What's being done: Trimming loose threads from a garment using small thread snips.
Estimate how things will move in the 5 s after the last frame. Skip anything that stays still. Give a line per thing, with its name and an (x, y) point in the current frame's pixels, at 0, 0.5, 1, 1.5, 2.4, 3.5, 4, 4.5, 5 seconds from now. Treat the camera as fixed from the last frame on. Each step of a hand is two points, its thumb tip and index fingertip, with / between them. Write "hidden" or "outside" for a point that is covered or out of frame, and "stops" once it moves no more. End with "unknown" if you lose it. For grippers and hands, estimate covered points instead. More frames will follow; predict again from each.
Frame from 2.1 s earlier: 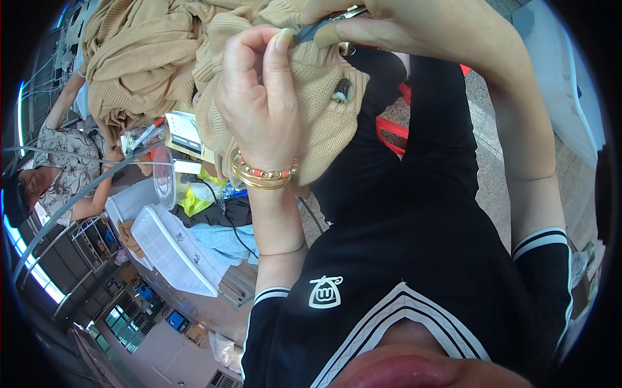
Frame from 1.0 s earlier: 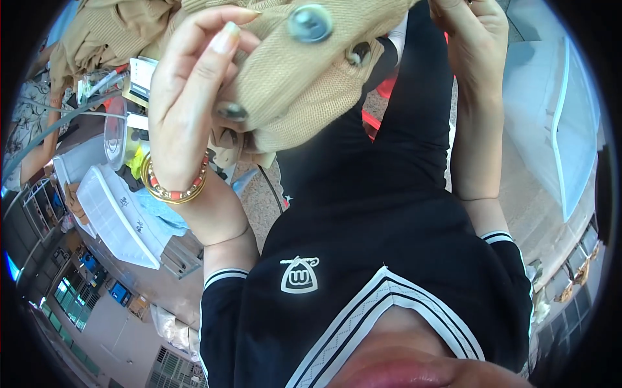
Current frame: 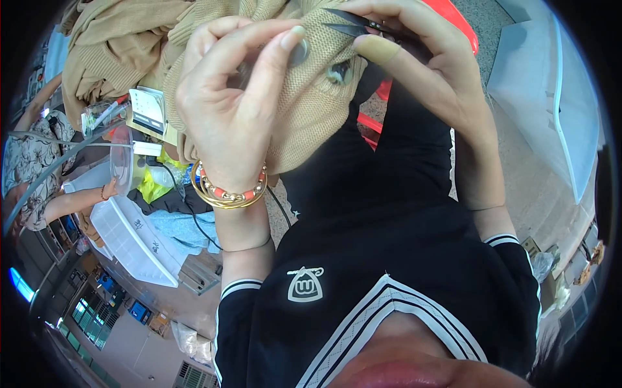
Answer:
tan knitted cardigan with buttons: (292, 87) (282, 88) (272, 90) (276, 100) (288, 92) (283, 87) (281, 84) (288, 85) (289, 85)
small metal thread snips: (367, 25) (327, 40) (350, 30) (340, 54) (354, 32) (325, 35) (326, 34) (344, 38) (337, 36)
left hand: (289, 37)/(285, 25) (267, 33)/(263, 24) (233, 42)/(243, 25) (275, 60)/(275, 47) (271, 42)/(272, 34) (267, 31)/(265, 28) (266, 30)/(264, 27) (271, 29)/(269, 26) (267, 27)/(264, 23)
right hand: (364, 41)/outside (336, 53)/(313, 26) (328, 60)/(320, 1) (335, 68)/(315, 33) (323, 43)/(320, 6) (328, 28)/(325, 11) (332, 32)/(330, 11) (353, 52)/(339, 18) (346, 50)/(345, 28)

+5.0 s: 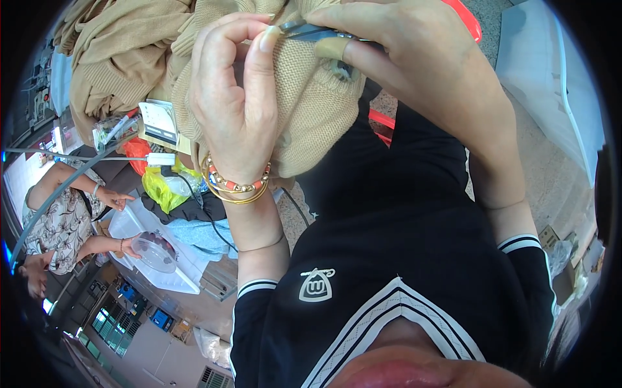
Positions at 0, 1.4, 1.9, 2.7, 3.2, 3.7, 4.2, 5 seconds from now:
tan knitted cardigan with buttons: (294, 87) (293, 86) (268, 103) (269, 136) (283, 111) (284, 110) (280, 110) (291, 100)
small metal thread snips: (335, 34) (329, 36) (321, 42) (303, 87) (360, 59) (332, 72) (335, 65) (349, 41)
left hand: (267, 32)/(263, 28) (267, 35)/(258, 32) (192, 63)/(205, 41) (258, 124)/(243, 108) (291, 99)/(275, 78) (272, 92)/(262, 80) (271, 88)/(266, 76) (261, 59)/(260, 57)
right hand: (346, 48)/(343, 26) (322, 42)/(335, 30) (313, 44)/(303, 11) (305, 110)/(265, 80) (341, 75)/(317, 60) (336, 92)/(285, 50) (318, 78)/(291, 47) (339, 66)/(317, 18)

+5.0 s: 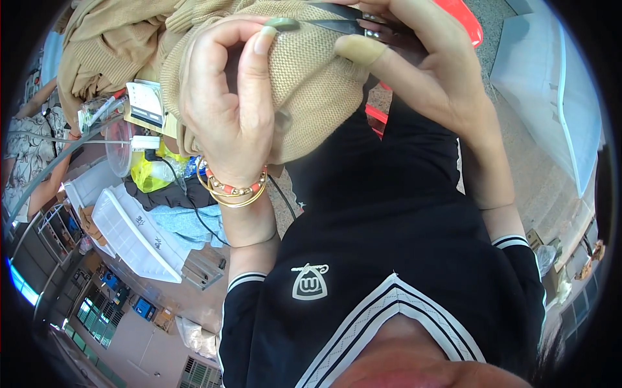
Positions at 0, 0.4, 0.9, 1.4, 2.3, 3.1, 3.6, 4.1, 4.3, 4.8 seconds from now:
tan knitted cardigan with buttons: (290, 80) (286, 80) (280, 81) (281, 82) (264, 101) (288, 81) (292, 77) (282, 86) (290, 84) (293, 82)
small metal thread snips: (362, 21) (322, 35) (300, 36) (294, 36) (374, 14) (428, 6) (379, 49) (338, 20) (357, 11) (355, 9)
left hand: (262, 34)/(261, 33) (260, 41)/(258, 38) (247, 47)/(242, 37) (249, 47)/(245, 38) (229, 124)/(218, 109) (257, 84)/(259, 54) (272, 49)/(272, 31) (252, 51)/(247, 47) (264, 61)/(245, 21) (272, 55)/(265, 46)
right hand: (348, 46)/outside (358, 49)/(329, 6) (314, 12)/outside (345, 46)/(310, 14) (328, 36)/(340, 11) (414, 17)/outside (355, 58)/(349, 34) (348, 52)/outside (347, 38)/outside (344, 33)/outside

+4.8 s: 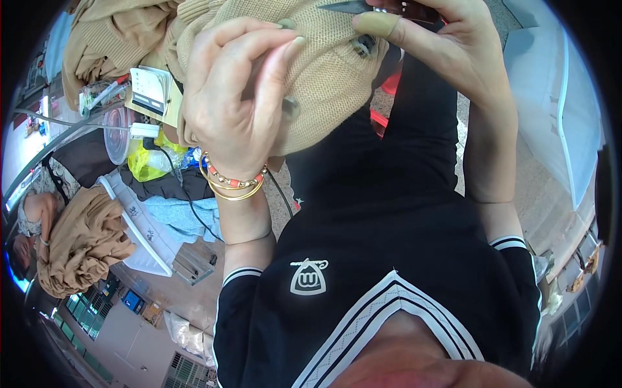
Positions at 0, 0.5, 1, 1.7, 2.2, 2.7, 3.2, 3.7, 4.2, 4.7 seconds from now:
tan knitted cardigan with buttons: (306, 73) (285, 78) (277, 84) (282, 78) (267, 80) (271, 78) (252, 92) (279, 88) (309, 71) (288, 77)
small metal thread snips: (374, 7) (336, 37) (346, 55) (367, 27) (300, 32) (310, 27) (280, 42) (421, 14) (470, 11) (365, 66)
left hand: (286, 44)/(282, 35) (252, 27)/(245, 22) (248, 38)/(248, 27) (240, 40)/(237, 30) (227, 27)/(220, 20) (235, 24)/(227, 14) (197, 39)/(196, 29) (215, 105)/(215, 91) (278, 61)/(268, 28) (276, 53)/(269, 38)
right hand: (360, 29)/outside (346, 52)/(303, 10) (349, 62)/(303, 7) (365, 51)/outside (318, 52)/outside (321, 35)/(301, 6) (297, 73)/(267, 33) (373, 14)/(379, 5) (434, 5)/outside (360, 88)/(332, 41)

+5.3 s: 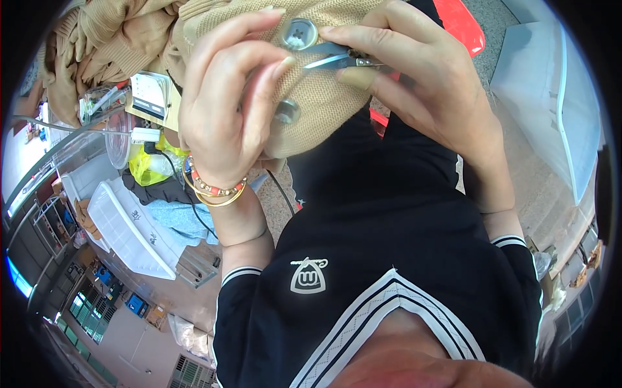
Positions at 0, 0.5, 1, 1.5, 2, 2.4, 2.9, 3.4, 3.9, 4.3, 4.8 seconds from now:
tan knitted cardigan with buttons: (296, 80) (286, 81) (289, 84) (292, 82) (285, 77) (283, 78) (283, 80) (284, 81) (287, 79) (285, 84) (276, 94)
small metal thread snips: (356, 56) (354, 55) (352, 52) (363, 45) (342, 33) (336, 32) (335, 32) (328, 31) (329, 31) (323, 35) (365, 16)
left hand: (277, 54)/(273, 44) (264, 57)/(262, 41) (265, 56)/(262, 48) (278, 49)/(276, 39) (248, 24)/(240, 12) (248, 26)/(241, 17) (250, 29)/(240, 18) (247, 31)/(236, 21) (248, 32)/(233, 22) (245, 36)/(226, 26) (200, 110)/(201, 96)
right hand: (363, 79)/(340, 25) (363, 76)/(335, 22) (360, 73)/(334, 21) (363, 75)/(335, 19) (358, 58)/(329, 7) (357, 49)/(325, 8) (341, 57)/(315, 19) (348, 43)/(320, 10) (344, 43)/(320, 15) (336, 50)/(316, 23) (339, 49)/(332, 8)

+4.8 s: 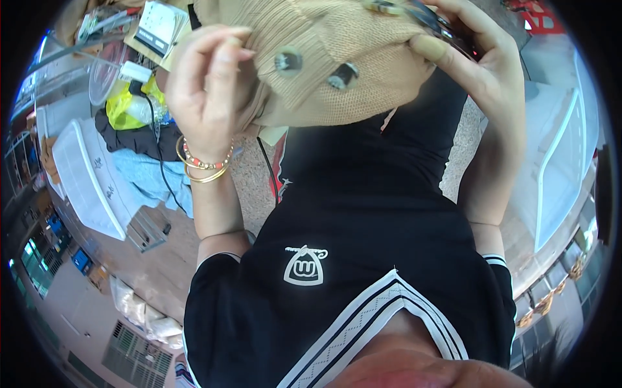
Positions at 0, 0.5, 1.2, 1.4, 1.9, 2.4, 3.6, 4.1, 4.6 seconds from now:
tan knitted cardigan with buttons: (321, 58) (342, 59) (349, 48) (351, 44) (351, 46) (345, 41) (349, 43) (361, 18) (359, 35)
small metal thread snips: (442, 27) (514, 33) (434, 53) (430, 53) (427, 35) (416, 22) (405, 21) (467, 34) (464, 64)
left hand: (229, 45)/(235, 31) (315, 55)/(316, 21) (328, 23)/(330, 10) (330, 11)/(331, 2) (333, 4)/outside outside outside (345, 75)/outside (283, 77)/(283, 2)
right hand: (407, 42)/(413, 5) (482, 31)/(480, 14) (423, 70)/(422, 16) (424, 76)/(417, 18) (419, 59)/(408, 2) (418, 44)/(402, 1) (408, 31)/(397, 2) (440, 40)/(441, 9) (434, 63)/(437, 41)

